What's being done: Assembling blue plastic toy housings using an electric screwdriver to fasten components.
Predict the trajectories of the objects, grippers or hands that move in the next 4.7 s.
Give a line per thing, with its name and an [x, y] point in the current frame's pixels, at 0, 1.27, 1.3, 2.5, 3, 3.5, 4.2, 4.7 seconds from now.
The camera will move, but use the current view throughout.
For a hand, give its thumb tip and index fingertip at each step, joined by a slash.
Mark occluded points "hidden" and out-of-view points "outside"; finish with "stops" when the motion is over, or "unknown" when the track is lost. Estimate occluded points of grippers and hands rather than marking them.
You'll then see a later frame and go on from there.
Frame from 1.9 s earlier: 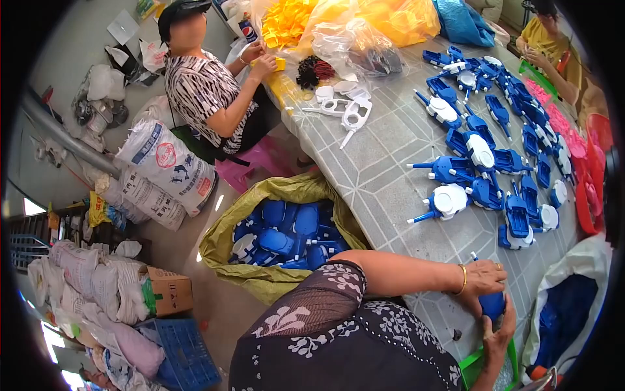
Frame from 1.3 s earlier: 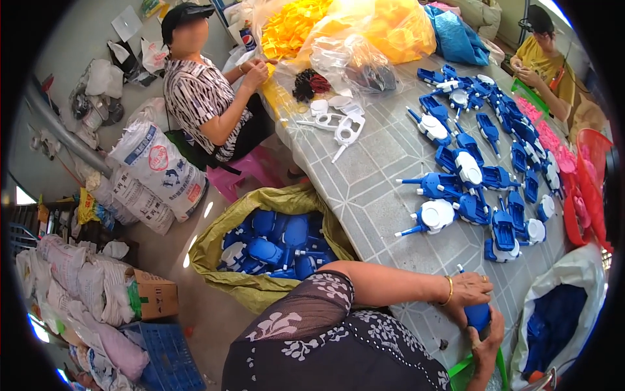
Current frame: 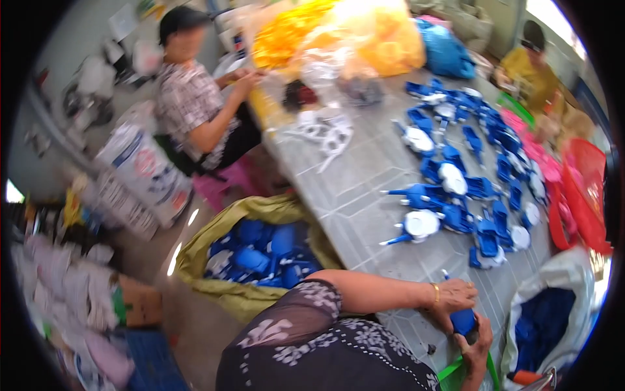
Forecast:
orange electric screwdriver: [525, 377] [541, 373] [541, 372] [527, 365] [525, 365] [534, 368] [534, 342] [530, 342]
right hand: [455, 336]/[474, 314] [539, 363]/[549, 356] [540, 360]/[549, 353] [519, 346]/[515, 348] [518, 345]/[513, 350] [535, 351]/[525, 359] [522, 325]/[517, 333] [517, 325]/[514, 329]

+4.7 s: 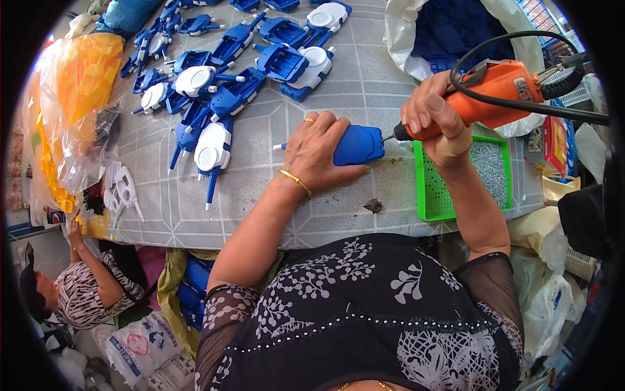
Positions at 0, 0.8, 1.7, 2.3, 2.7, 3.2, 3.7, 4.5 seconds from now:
orange electric screwdriver: [478, 98] [454, 95] [466, 105] [465, 108] [456, 104] [485, 77] [476, 69] [556, 111]
blue and white toy housing: [347, 146] [340, 143] [340, 141] [345, 143] [346, 144] [244, 176] [222, 329] hidden
blue and white toy housing: [213, 147] [213, 147] [213, 147] [213, 147] [213, 147] [213, 147] [213, 147] [299, 144]
left hand: [359, 168]/[347, 129] [374, 179]/[384, 145] [370, 166]/[380, 148] [370, 165]/[360, 127] [372, 165]/[365, 129] [304, 169]/[276, 132] [202, 238]/[182, 234] [299, 138]/[310, 138]
right hand: [425, 95]/[432, 101] [399, 97]/[412, 110] [409, 99]/[420, 113] [405, 106]/[420, 112] [388, 119]/[408, 122] [472, 74]/[475, 81] [446, 61]/[451, 56] [415, 53]/[415, 44]

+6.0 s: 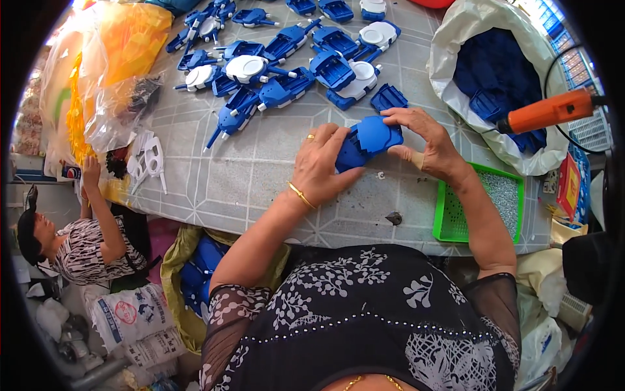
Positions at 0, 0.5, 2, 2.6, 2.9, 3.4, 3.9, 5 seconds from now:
orange electric screwdriver: [549, 111] [549, 111] [549, 111] [549, 111] [580, 149] [542, 122] [555, 138] [531, 161]
blue and white toy housing: [350, 152] [350, 155] [358, 157] stops
blue plastic cover: [378, 133] [377, 145] [378, 154] stops
left hand: [355, 171]/[349, 131] [354, 176]/[353, 130] [367, 183]/[368, 132] [364, 173]/[365, 136] [359, 175]/[360, 137] stops
right hand: [392, 152]/[388, 120] [395, 164]/[385, 135] [394, 175]/[379, 143] [575, 174]/[596, 188] [565, 137]/[589, 147] [518, 109]/[527, 97] [533, 145]/[532, 112] [495, 147]/[496, 158]

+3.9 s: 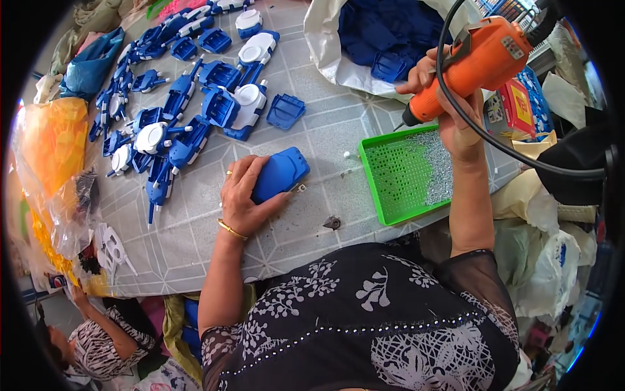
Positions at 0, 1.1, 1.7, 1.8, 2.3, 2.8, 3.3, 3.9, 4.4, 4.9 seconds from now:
orange electric screwdriver: [469, 66] [450, 105] [454, 103] [456, 99] [320, 89] [254, 117] [252, 124] [241, 123] [415, 42] [477, 74]
blue and white toy housing: [272, 178] [271, 178] [274, 180] [274, 180] [277, 180] [278, 179] [279, 180] [280, 179] [182, 316] hidden
blue plastic cover: [290, 166] [289, 167] [291, 169] [290, 169] [294, 169] [295, 169] [296, 169] [296, 169] [180, 301] hidden
left hand: [283, 195]/[268, 159] [282, 196]/[267, 159] [289, 199]/[269, 156] [288, 199]/[269, 157] [292, 197]/[273, 157] [292, 196]/[274, 156] [294, 197]/[275, 157] [298, 195]/[277, 155] [195, 313]/[167, 309] [208, 317]/[187, 317]
right hand: [441, 89]/[429, 51] [401, 111]/[411, 120] [411, 106]/[420, 108] [418, 103]/[424, 102] [318, 94]/[332, 95] [301, 112]/[325, 114] [300, 120]/[322, 124] [292, 121]/[318, 128] [388, 77]/[402, 57] [277, 103]/[259, 80]

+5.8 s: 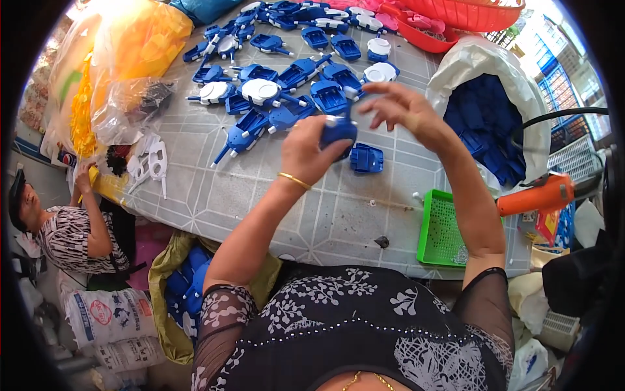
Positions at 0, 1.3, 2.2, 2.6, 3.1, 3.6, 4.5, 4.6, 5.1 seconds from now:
orange electric screwdriver: [535, 196] [535, 196] [535, 196] [535, 196] [535, 196] [535, 196] [535, 196] [572, 195] [540, 188]
blue and white toy housing: [335, 132] [338, 186] [353, 174] [353, 176] [353, 178] [351, 180] [355, 178] stops
blue plastic cover: [366, 158] [361, 182] [377, 173] [376, 176] [375, 177] [373, 181] stops
left hand: [346, 146]/[333, 124] [344, 183]/[337, 154] [364, 197]/[363, 157] [364, 197]/[364, 159] [362, 198]/[362, 161] [361, 201]/[363, 163] [359, 198]/[359, 161] stops
right hand: [372, 113]/[363, 101] [372, 204]/[370, 180] [390, 193]/[381, 165] [388, 197]/[379, 170] [389, 197]/[378, 172] [389, 199]/[378, 176] [536, 197]/[555, 203] [535, 185]/[555, 185] [495, 176]/[502, 174]

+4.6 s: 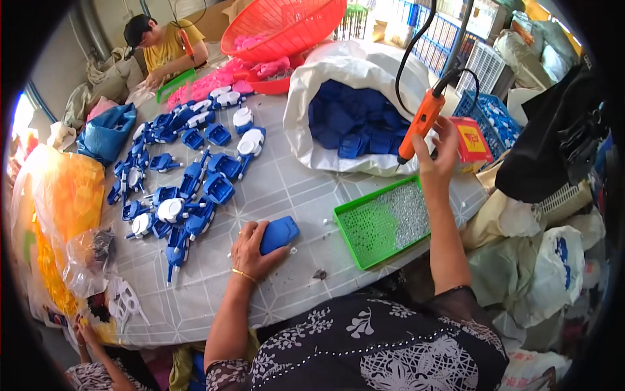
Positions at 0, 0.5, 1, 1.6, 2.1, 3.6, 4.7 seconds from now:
orange electric screwdriver: [421, 125] [404, 145] [403, 156] [403, 159] [403, 143] [326, 157] [364, 112]
blue and white toy housing: [271, 238] [272, 237] [271, 238] [273, 239] [273, 240] [276, 238] [231, 249]
blue plastic cover: [285, 230] [286, 230] [285, 231] [286, 231] [285, 232] [289, 231] [241, 239]
left hand: [284, 251]/[267, 223] [284, 250]/[268, 223] [282, 252]/[267, 223] [282, 252]/[267, 223] [287, 255]/[266, 220] [292, 252]/[273, 226] [256, 258]/[221, 236]
right hand: [416, 136]/[438, 118] [375, 160]/[382, 152] [369, 166]/[378, 163] [369, 168]/[378, 173] [372, 151]/[381, 156] [299, 182]/[308, 179] [348, 148]/[353, 132]

